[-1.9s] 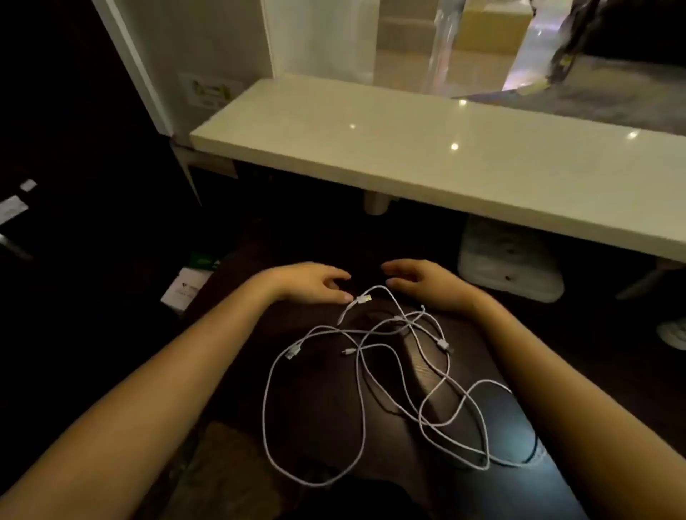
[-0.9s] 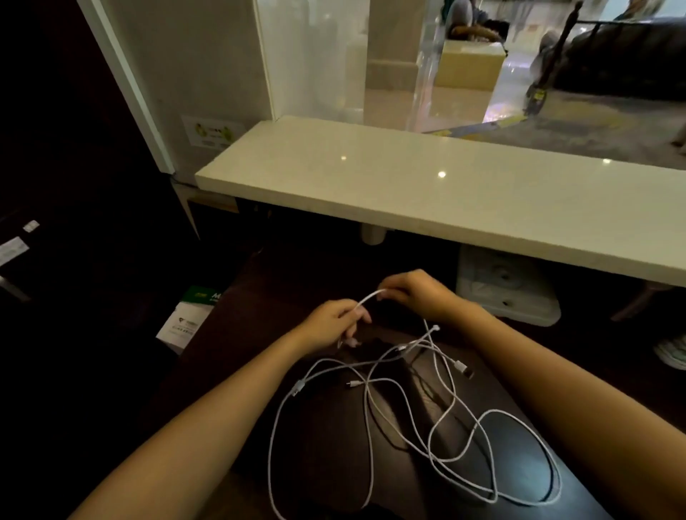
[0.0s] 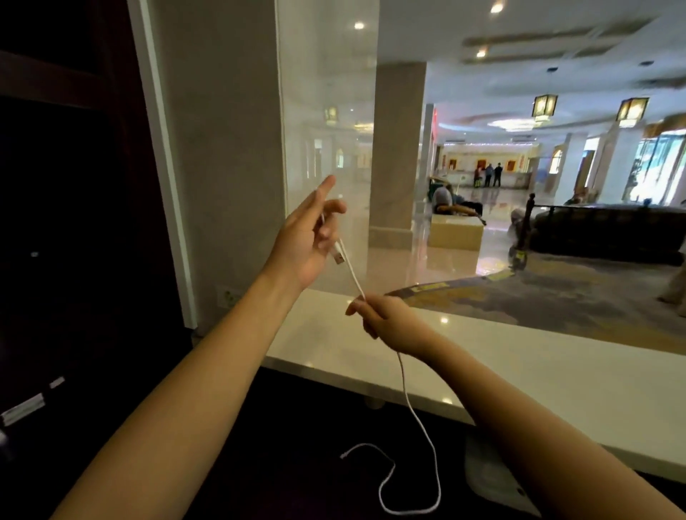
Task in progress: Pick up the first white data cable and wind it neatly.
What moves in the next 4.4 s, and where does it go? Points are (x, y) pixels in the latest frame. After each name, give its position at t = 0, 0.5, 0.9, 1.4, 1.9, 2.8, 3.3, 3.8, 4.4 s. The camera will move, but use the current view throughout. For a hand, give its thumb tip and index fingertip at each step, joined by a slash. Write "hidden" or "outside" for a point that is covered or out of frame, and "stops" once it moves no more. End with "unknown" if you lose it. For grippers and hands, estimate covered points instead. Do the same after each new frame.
white data cable: (407, 391) (397, 325) (418, 339) (395, 324) (301, 331) (293, 335) (282, 357) (293, 359) (292, 375)
left hand: (322, 191)/(340, 177) (330, 269)/(349, 288) (311, 270)/(332, 287) (312, 272)/(328, 300) (277, 264)/(290, 245) (292, 296)/(324, 286) (299, 330)/(302, 303) (291, 322)/(323, 313) (309, 351)/(328, 361)
right hand: (353, 300)/(347, 314) (323, 242)/(331, 239) (325, 275)/(328, 282) (317, 277)/(334, 270) (327, 371)/(326, 395) (312, 301)/(324, 339) (317, 368)/(322, 370) (319, 335)/(326, 369) (308, 350)/(314, 342)

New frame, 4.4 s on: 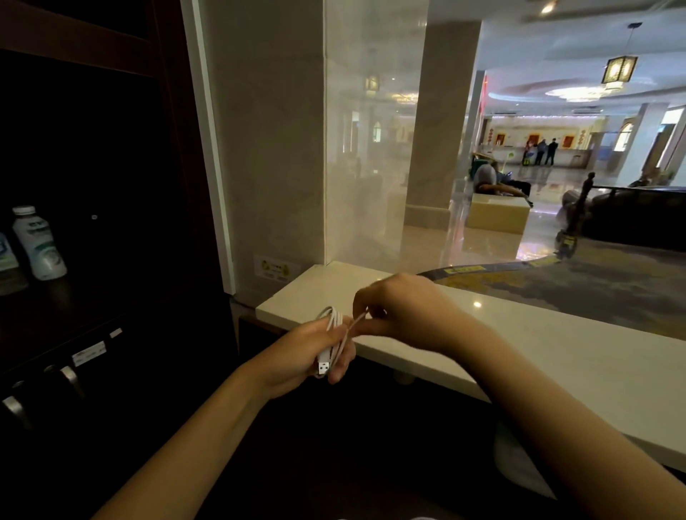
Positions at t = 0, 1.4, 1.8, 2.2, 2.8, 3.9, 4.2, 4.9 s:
white data cable: (332, 341) (360, 336) (352, 336) (356, 334) (349, 335) (369, 324) (366, 320) (368, 343)
left hand: (346, 321)/(365, 332) (356, 310)/(350, 331) (342, 290)/(351, 310) (347, 294)/(345, 310) (346, 308)/(338, 316) (358, 294)/(364, 297) (348, 291)/(355, 301) (360, 298)/(356, 298)
right hand: (347, 319)/(352, 312) (364, 303)/(343, 288) (364, 318)/(344, 294) (354, 307)/(351, 287) (373, 315)/(370, 327) (371, 326)/(366, 320) (375, 306)/(364, 305) (357, 359)/(351, 364)

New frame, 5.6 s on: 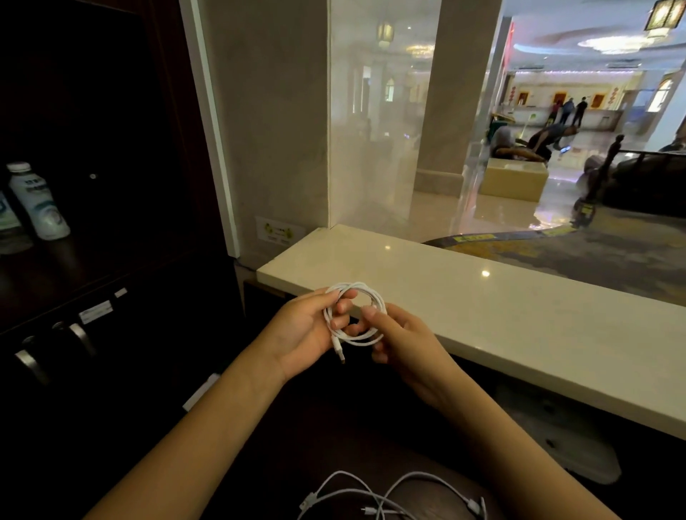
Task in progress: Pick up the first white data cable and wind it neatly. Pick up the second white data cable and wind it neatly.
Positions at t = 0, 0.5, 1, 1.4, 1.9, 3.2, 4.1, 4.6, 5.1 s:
white data cable: (355, 315) (350, 331) (327, 385) (316, 434) (314, 441) (308, 437) stops
white data cable: (391, 490) (391, 490) (391, 490) (391, 490) (391, 490) (399, 317) (406, 262) (525, 233) (319, 110)
left hand: (344, 291)/(362, 297) (338, 300)/(343, 300) (313, 368)/(326, 370) (301, 430)/(302, 425) (297, 439)/(295, 428) (357, 306)/(370, 309) (296, 112)/(340, 110) (368, 177)/(379, 232) (336, 123)/(338, 93)
right hand: (361, 310)/(353, 319) (363, 323)/(354, 332) (334, 373)/(335, 377) (322, 425)/(326, 432) (330, 441)/(335, 427) (437, 304)/(416, 316) (375, 224)/(374, 237) (351, 211)/(355, 211) (319, 265)/(318, 279)

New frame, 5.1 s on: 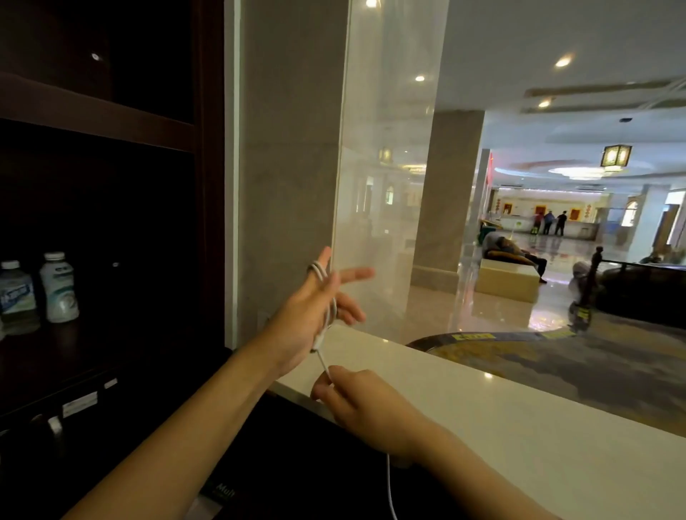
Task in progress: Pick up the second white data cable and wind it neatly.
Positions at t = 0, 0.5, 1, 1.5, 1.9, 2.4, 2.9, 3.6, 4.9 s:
white data cable: (324, 316) (322, 345) (267, 319) (272, 332) (296, 382) (312, 363) (307, 368) (302, 367) (326, 380)
left hand: (338, 267)/(341, 241) (330, 301)/(355, 359) (297, 301)/(294, 274) (269, 293)/(315, 289) (320, 355)/(338, 383) (318, 323)/(340, 333) (309, 332)/(315, 356) (299, 334)/(308, 352) (314, 347)/(334, 337)
right hand: (314, 382)/(313, 394) (365, 309)/(371, 313) (287, 428)/(296, 438) (324, 347)/(326, 371) (331, 357)/(331, 354) (335, 347)/(327, 361) (331, 349)/(310, 360) (306, 361)/(299, 367) (338, 401)/(325, 394)

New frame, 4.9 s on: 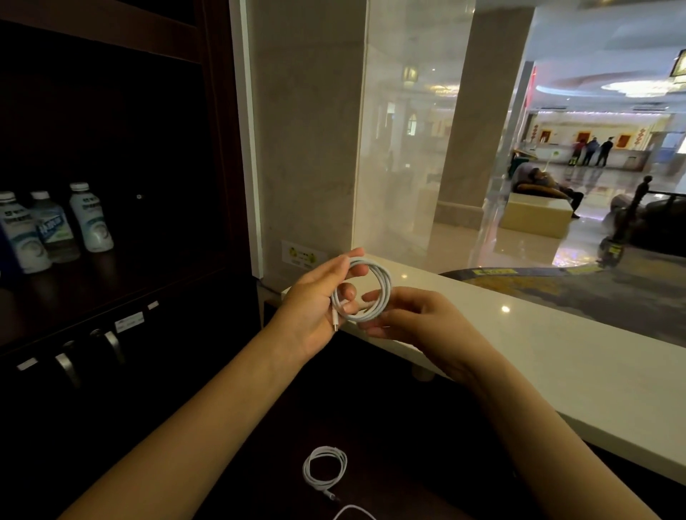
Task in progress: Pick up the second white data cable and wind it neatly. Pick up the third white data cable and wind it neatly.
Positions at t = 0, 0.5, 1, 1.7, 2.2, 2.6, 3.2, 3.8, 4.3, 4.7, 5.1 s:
white data cable: (361, 291) (365, 295) (363, 299) (363, 312) (331, 379) (321, 456) stops
white data cable: (354, 508) (354, 508) (354, 508) (354, 508) (354, 508) (354, 508) (354, 508) outside (421, 456) (311, 300) (242, 159)
left hand: (346, 261)/(366, 252) (359, 275)/(376, 275) (352, 273)/(371, 267) (348, 308)/(358, 315) (320, 362)/(325, 374) (306, 449)/(306, 457) (292, 426)/(291, 414) outside (357, 249)/(385, 223) (314, 127)/(346, 131) (250, 105)/(297, 106)
right hand: (373, 311)/(360, 305) (374, 292)/(360, 295) (351, 308)/(341, 322) (349, 315)/(348, 327) (351, 365)/(341, 374) (341, 456)/(338, 458) (370, 468)/(372, 469) outside/(388, 519) (394, 324)/(374, 342) (310, 232)/(304, 250) (309, 148)/(296, 183)

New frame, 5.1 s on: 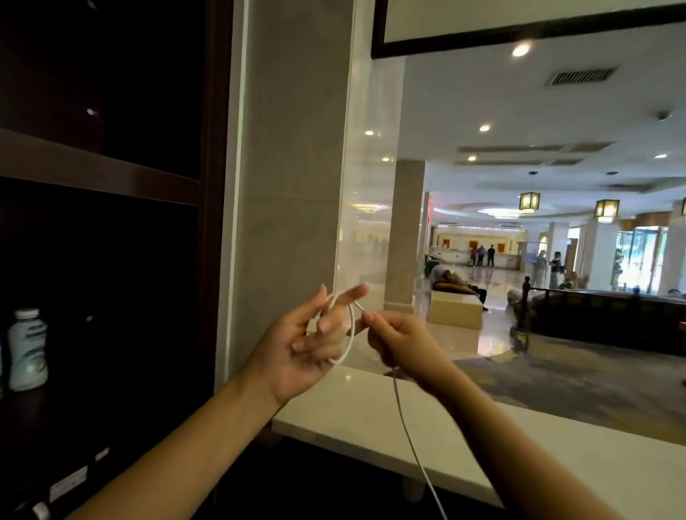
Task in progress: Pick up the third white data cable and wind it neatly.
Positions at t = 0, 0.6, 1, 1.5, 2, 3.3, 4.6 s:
white data cable: (348, 332) (378, 354) (362, 348) (367, 339) (387, 399) (412, 445) (385, 426)
left hand: (339, 290)/(379, 296) (372, 345)/(400, 369) (367, 325)/(377, 307) (349, 298)/(372, 286) (372, 352)/(406, 360) (382, 395)/(392, 417) (343, 377)/(356, 396)
right hand: (363, 309)/(350, 332) (394, 308)/(397, 311) (349, 394)/(347, 397) (354, 438)/(355, 450) (387, 381)/(389, 415) (398, 403)/(390, 412) (413, 432)/(402, 439)

